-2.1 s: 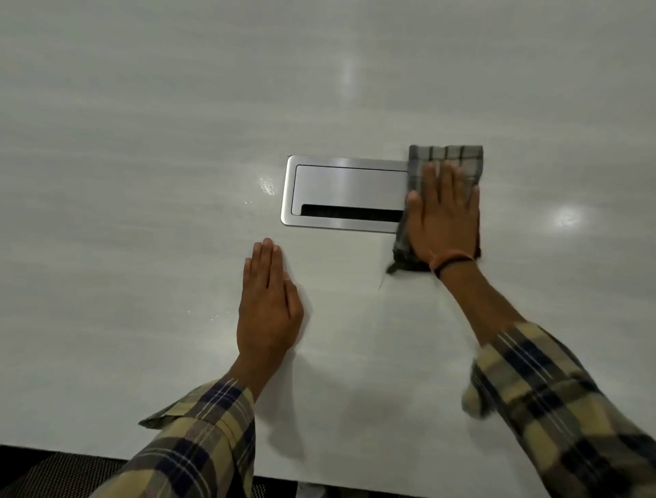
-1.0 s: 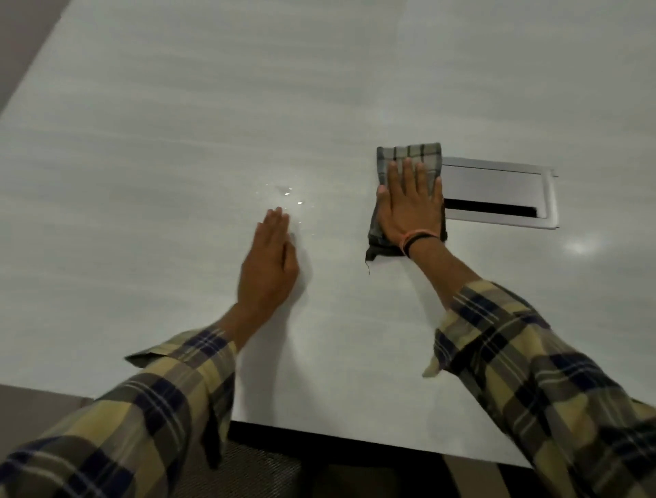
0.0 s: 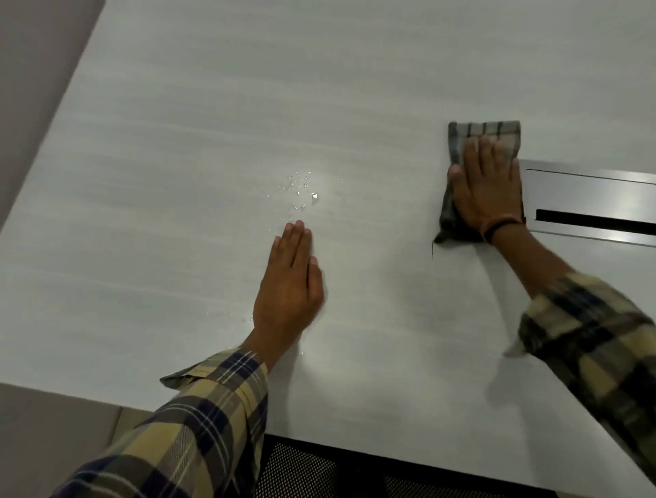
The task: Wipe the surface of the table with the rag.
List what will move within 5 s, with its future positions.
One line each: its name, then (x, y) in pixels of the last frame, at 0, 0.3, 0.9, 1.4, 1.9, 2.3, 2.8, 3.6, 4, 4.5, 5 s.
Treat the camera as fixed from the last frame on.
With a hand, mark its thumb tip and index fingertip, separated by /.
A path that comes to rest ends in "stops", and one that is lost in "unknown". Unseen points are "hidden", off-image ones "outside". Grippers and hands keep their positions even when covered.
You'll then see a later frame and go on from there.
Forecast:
grey checked rag: (482, 182) (467, 239) (399, 240) (188, 216) (172, 170) (176, 137) (88, 119) (166, 161) (97, 174) (155, 165) (286, 194)
left hand: (309, 259)/(302, 229) (308, 259)/(302, 229) (305, 264)/(304, 233) (80, 257)/(77, 230) (78, 252)/(46, 222) (82, 251)/(54, 225) (83, 252)/(56, 227) (85, 253)/(54, 226) (82, 253)/(55, 226) stops
right hand: (457, 169)/(475, 141) (437, 229)/(451, 196) (373, 225)/(391, 195) (156, 211)/(171, 179) (139, 161)/(156, 131) (143, 133)/(157, 106) (49, 117)/(60, 96) (130, 155)/(151, 125) (63, 173)/(69, 140) (122, 155)/(143, 127) (260, 173)/(294, 156)

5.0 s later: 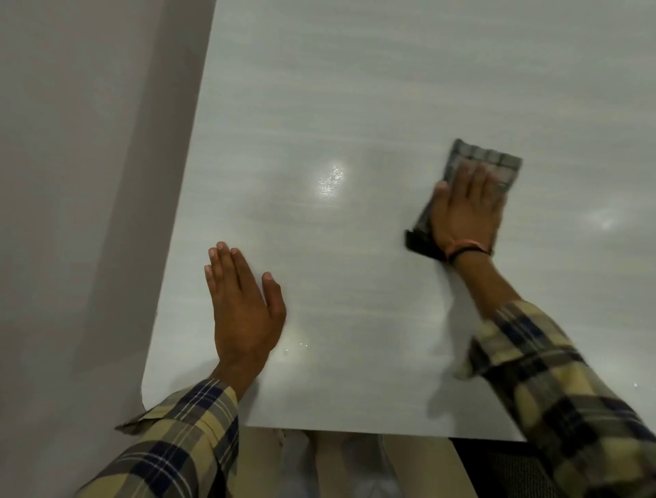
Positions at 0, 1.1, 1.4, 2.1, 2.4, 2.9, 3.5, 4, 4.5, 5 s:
grey checked rag: (466, 202) (597, 246) (544, 297) (432, 308) (271, 300) (260, 304) (214, 314) (197, 353) (190, 375) (210, 199)
left hand: (265, 275)/(227, 249) (430, 271)/(410, 235) (427, 275)/(412, 239) (381, 263)/(376, 239) (204, 309)/(197, 284) (282, 291)/(259, 254) (239, 304)/(220, 266) (221, 344)/(201, 306) (215, 368)/(197, 327) (231, 193)/(212, 166)
right hand: (444, 183)/(467, 163) (578, 226)/(600, 204) (517, 292)/(518, 256) (401, 301)/(416, 261) (236, 298)/(252, 258) (351, 268)/(357, 249) (347, 267)/(357, 240) stops

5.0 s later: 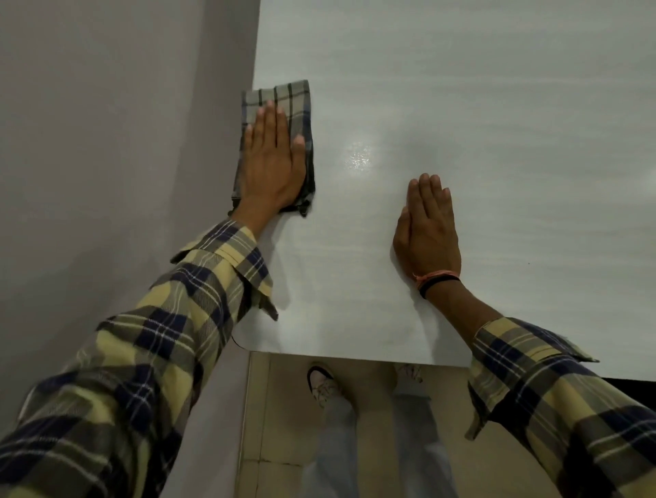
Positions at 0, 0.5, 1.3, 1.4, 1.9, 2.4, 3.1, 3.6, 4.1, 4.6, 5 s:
grey checked rag: (275, 148) (318, 222) (357, 300) (396, 299) (457, 305) (398, 276) (453, 300) (418, 297) (467, 294) (594, 325) (583, 226)
left hand: (295, 139)/(275, 115) (342, 212)/(329, 176) (386, 292)/(364, 254) (427, 294)/(403, 254) (346, 274)/(345, 238) (315, 261)/(305, 229) (308, 259)/(296, 228) (310, 257)/(298, 228) (314, 262)/(298, 232) (484, 272)/(468, 237) (484, 268)/(470, 235)
right hand: (410, 210)/(420, 182) (408, 210)/(418, 181) (414, 205)/(418, 179) (431, 193)/(427, 176) (445, 277)/(455, 248) (361, 276)/(367, 236) (416, 305)/(413, 264) (381, 311)/(375, 269) (426, 300)/(427, 255) (547, 317)/(556, 276) (546, 209)/(547, 176)

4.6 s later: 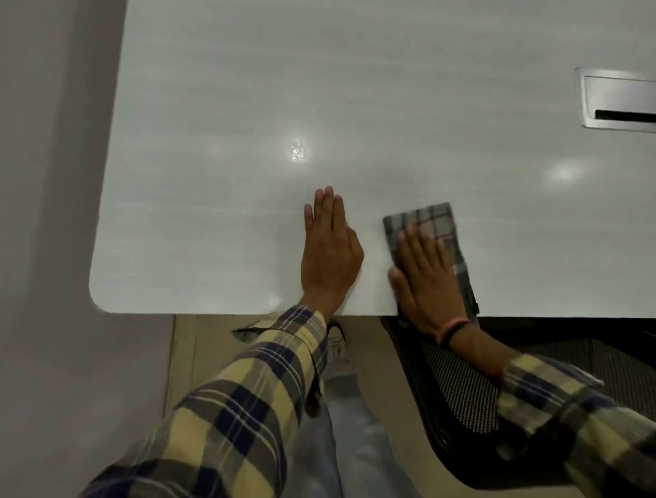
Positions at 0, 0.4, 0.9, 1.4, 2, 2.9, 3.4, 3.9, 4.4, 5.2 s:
grey checked rag: (430, 269) (423, 186) (463, 219) (439, 260) (456, 278) (505, 182) (515, 249) (494, 277) (617, 256) (606, 158)
left hand: (341, 226)/(332, 197) (342, 223)/(333, 194) (338, 223)/(325, 193) (338, 223)/(325, 191) (336, 223)/(324, 192) (336, 223)/(324, 192) (336, 223)/(324, 193) (338, 223)/(320, 198) (519, 198)/(498, 173) (512, 196)/(498, 167)
right hand: (396, 265)/(405, 230) (392, 171)/(398, 144) (434, 219)/(426, 191) (410, 278)/(395, 246) (430, 299)/(413, 267) (475, 165)/(484, 138) (482, 246)/(475, 218) (464, 287)/(450, 257) (586, 260)/(573, 230) (580, 145)/(580, 116)

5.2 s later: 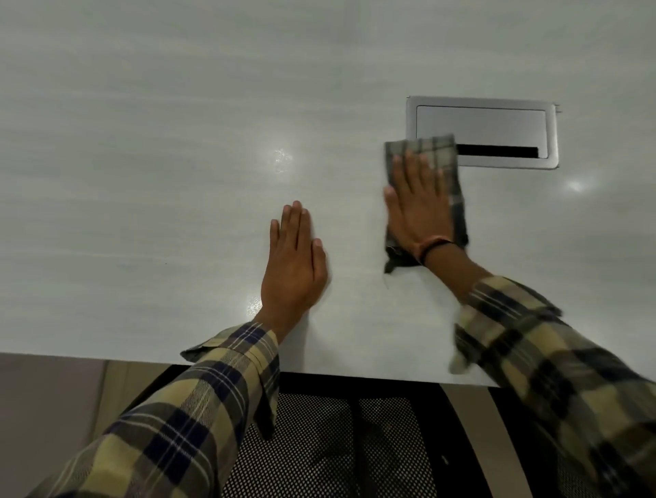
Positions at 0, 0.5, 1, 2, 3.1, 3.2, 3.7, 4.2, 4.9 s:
grey checked rag: (424, 201) (487, 231) (527, 290) (578, 285) (589, 249) (578, 308) (599, 234) outside outside
left hand: (312, 242)/(300, 210) (311, 242)/(300, 210) (312, 242)/(300, 210) (500, 257)/(486, 224) (496, 257)/(484, 224) (496, 257)/(484, 224) (495, 256)/(483, 222) (622, 264)/(600, 232) (625, 265)/(604, 233)
right hand: (389, 187)/(398, 154) (454, 209)/(466, 180) (492, 268)/(500, 232) (546, 278)/(539, 242) (553, 236)/(557, 202) (543, 304)/(537, 267) (567, 221)/(566, 190) outside outside

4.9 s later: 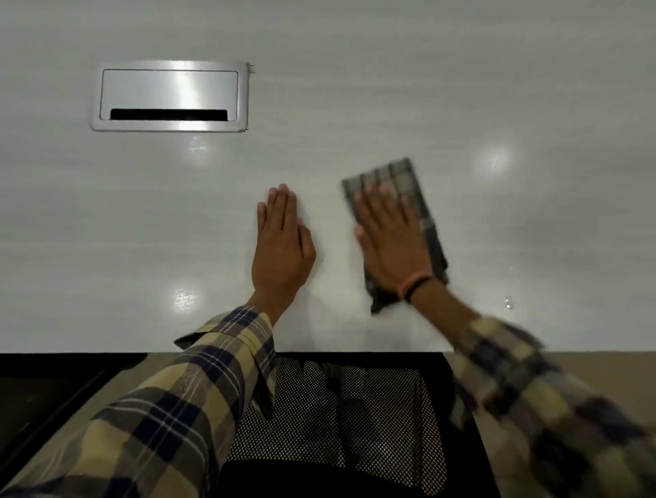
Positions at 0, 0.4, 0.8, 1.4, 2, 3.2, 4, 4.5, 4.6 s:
grey checked rag: (395, 233) (457, 204) (444, 290) (457, 294) (500, 308) (538, 271) (642, 305) (632, 302) outside
left hand: (295, 223)/(286, 193) (295, 222)/(285, 192) (297, 224)/(287, 194) (295, 223)/(286, 194) (357, 225)/(348, 192) (446, 225)/(437, 193) (445, 225)/(434, 195) (566, 215)/(542, 186) (564, 217)/(543, 187)
right hand: (361, 227)/(362, 192) (427, 186)/(442, 158) (409, 289)/(403, 255) (421, 292)/(418, 258) (467, 307)/(464, 271) (504, 266)/(503, 229) (607, 295)/(601, 262) (595, 296)/(594, 260) (639, 292)/(636, 257)

